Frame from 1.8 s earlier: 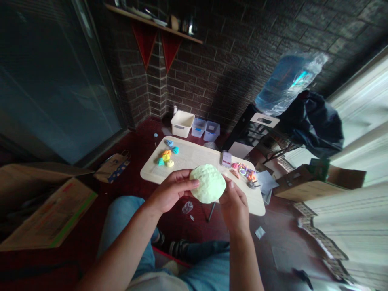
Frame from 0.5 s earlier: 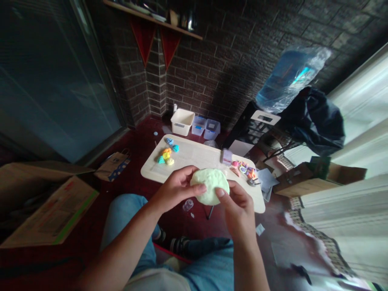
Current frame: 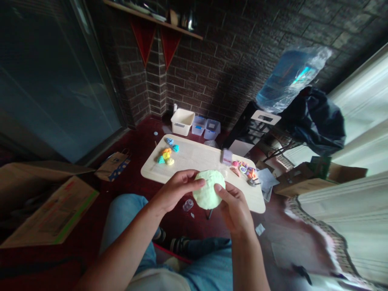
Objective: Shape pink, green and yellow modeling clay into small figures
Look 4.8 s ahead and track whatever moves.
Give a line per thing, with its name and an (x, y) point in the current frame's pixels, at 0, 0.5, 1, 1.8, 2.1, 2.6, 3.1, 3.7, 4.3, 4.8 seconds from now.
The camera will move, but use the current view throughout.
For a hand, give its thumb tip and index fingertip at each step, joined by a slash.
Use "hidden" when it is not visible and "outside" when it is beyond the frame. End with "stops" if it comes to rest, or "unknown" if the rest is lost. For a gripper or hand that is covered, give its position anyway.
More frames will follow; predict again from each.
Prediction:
light green modeling clay: (209, 189) (205, 185) (205, 181) (207, 184) (207, 185) (208, 179) (206, 180) (210, 179) stops
left hand: (205, 181)/(208, 177) (204, 182)/(203, 183) (207, 173)/(205, 179) (211, 170)/(212, 170) (210, 172)/(212, 174) (209, 170)/(210, 169) (208, 168)/(208, 165) (208, 172)/(210, 172) (208, 170)/(208, 161) (211, 170)/(211, 162)
right hand: (215, 184)/(211, 184) (227, 176)/(212, 179) (208, 177)/(209, 183) (214, 175)/(213, 175) (213, 175)/(212, 175) (216, 172)/(215, 169) (213, 174)/(211, 180) (218, 171)/(216, 173) (209, 175)/(209, 177) (217, 174)/(213, 180)

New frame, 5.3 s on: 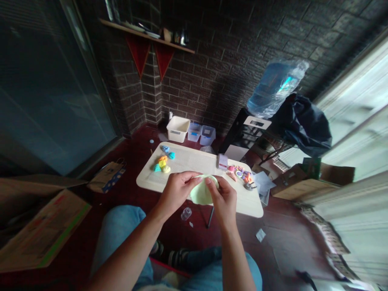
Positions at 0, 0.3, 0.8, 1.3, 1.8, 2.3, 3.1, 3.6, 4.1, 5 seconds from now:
light green modeling clay: (203, 191) (203, 189) (205, 188) (203, 185) (196, 194) (208, 177) (208, 189) (205, 186) (204, 184) (199, 185)
left hand: (203, 178)/(205, 175) (203, 179)/(204, 178) (205, 181)/(206, 176) (202, 179)/(198, 188) (202, 184)/(202, 182) (196, 187)/(192, 167) (197, 188)/(193, 179) (195, 190)/(194, 181) (195, 184)/(193, 180) (195, 187)/(198, 173)
right hand: (208, 179)/(205, 179) (209, 178)/(208, 177) (210, 178)/(207, 178) (208, 180)/(208, 192) (209, 199)/(204, 187) (215, 189)/(216, 185) (200, 208)/(203, 188) (202, 198)/(202, 186) (206, 185)/(204, 185) (206, 185)/(205, 184)

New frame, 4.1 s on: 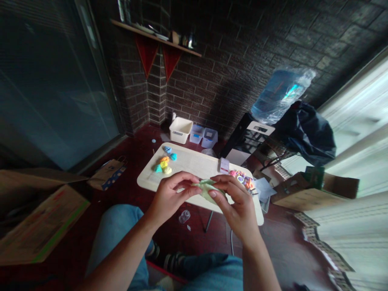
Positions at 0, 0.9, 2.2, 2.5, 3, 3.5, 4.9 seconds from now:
light green modeling clay: (209, 190) (204, 190) (206, 190) (204, 190) (203, 190) (207, 189) (204, 181)
left hand: (200, 189)/(197, 184) (200, 192)/(203, 178) (196, 191)/(197, 183) (194, 191)/(196, 183) (195, 187)/(197, 183) (194, 185)/(198, 182) (193, 177)/(194, 174)
right hand: (211, 191)/(209, 190) (211, 191)/(211, 190) (207, 194)/(209, 189) (208, 191)/(206, 189) (206, 190)/(202, 188) (201, 187)/(200, 186) (207, 185)/(209, 178)

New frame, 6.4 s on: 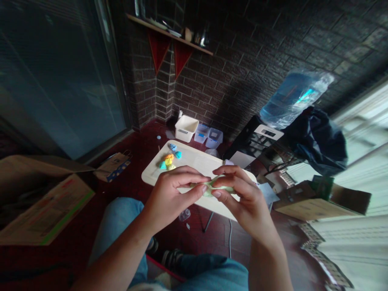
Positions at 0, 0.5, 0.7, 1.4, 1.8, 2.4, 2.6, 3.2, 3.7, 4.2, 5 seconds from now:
left hand: (205, 186)/(212, 182) (206, 185)/(211, 180) (206, 184)/(212, 180) (212, 182)/(223, 178) (218, 183)/(223, 181) (201, 167)/(210, 173) (220, 187)/(220, 178) (217, 187)/(219, 183) (214, 184)/(216, 181) (211, 183)/(214, 182) (218, 187)/(222, 185)
right hand: (214, 191)/(210, 189) (217, 191)/(214, 186) (214, 188)/(213, 184) (217, 181)/(220, 177) (218, 182)/(221, 180) (229, 185)/(230, 183) (225, 190)/(228, 186) (226, 195)/(225, 192) (224, 194)/(221, 191) (219, 190)/(216, 189) (219, 188)/(221, 187)

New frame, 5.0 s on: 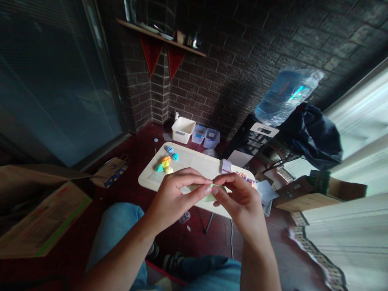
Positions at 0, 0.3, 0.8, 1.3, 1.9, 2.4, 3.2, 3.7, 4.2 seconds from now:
light green modeling clay: (209, 195) (208, 187) (209, 192) (209, 192) (207, 192) (209, 196) (217, 192) (218, 193) (218, 195)
left hand: (211, 187)/(214, 185) (205, 180)/(206, 178) (211, 188)/(210, 183) (209, 188)/(209, 185) (208, 189)/(210, 188) (212, 192)/(213, 185) (204, 189)/(206, 185) (208, 189)/(207, 187) (208, 188)/(208, 188)
right hand: (212, 187)/(214, 186) (217, 188)/(217, 181) (217, 196)/(220, 191) (217, 196)/(218, 192) (215, 196)/(213, 194) (213, 194)/(210, 187) (231, 192)/(230, 188) (232, 193)/(230, 189) (227, 195)/(226, 189)

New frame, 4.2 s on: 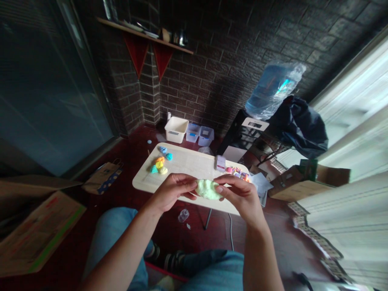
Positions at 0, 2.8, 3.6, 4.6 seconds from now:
light green modeling clay: (209, 189) (229, 182) stops
pale yellow clay lump: (163, 171) (163, 171) (165, 170) (189, 184)
left hand: (198, 184)/(200, 183) (183, 185)/(182, 187) (173, 164)/(173, 161) (193, 163)/(191, 182)
right hand: (216, 188)/(216, 183) (237, 180)/(236, 179) (235, 190)/(235, 193) (219, 185)/(212, 187)

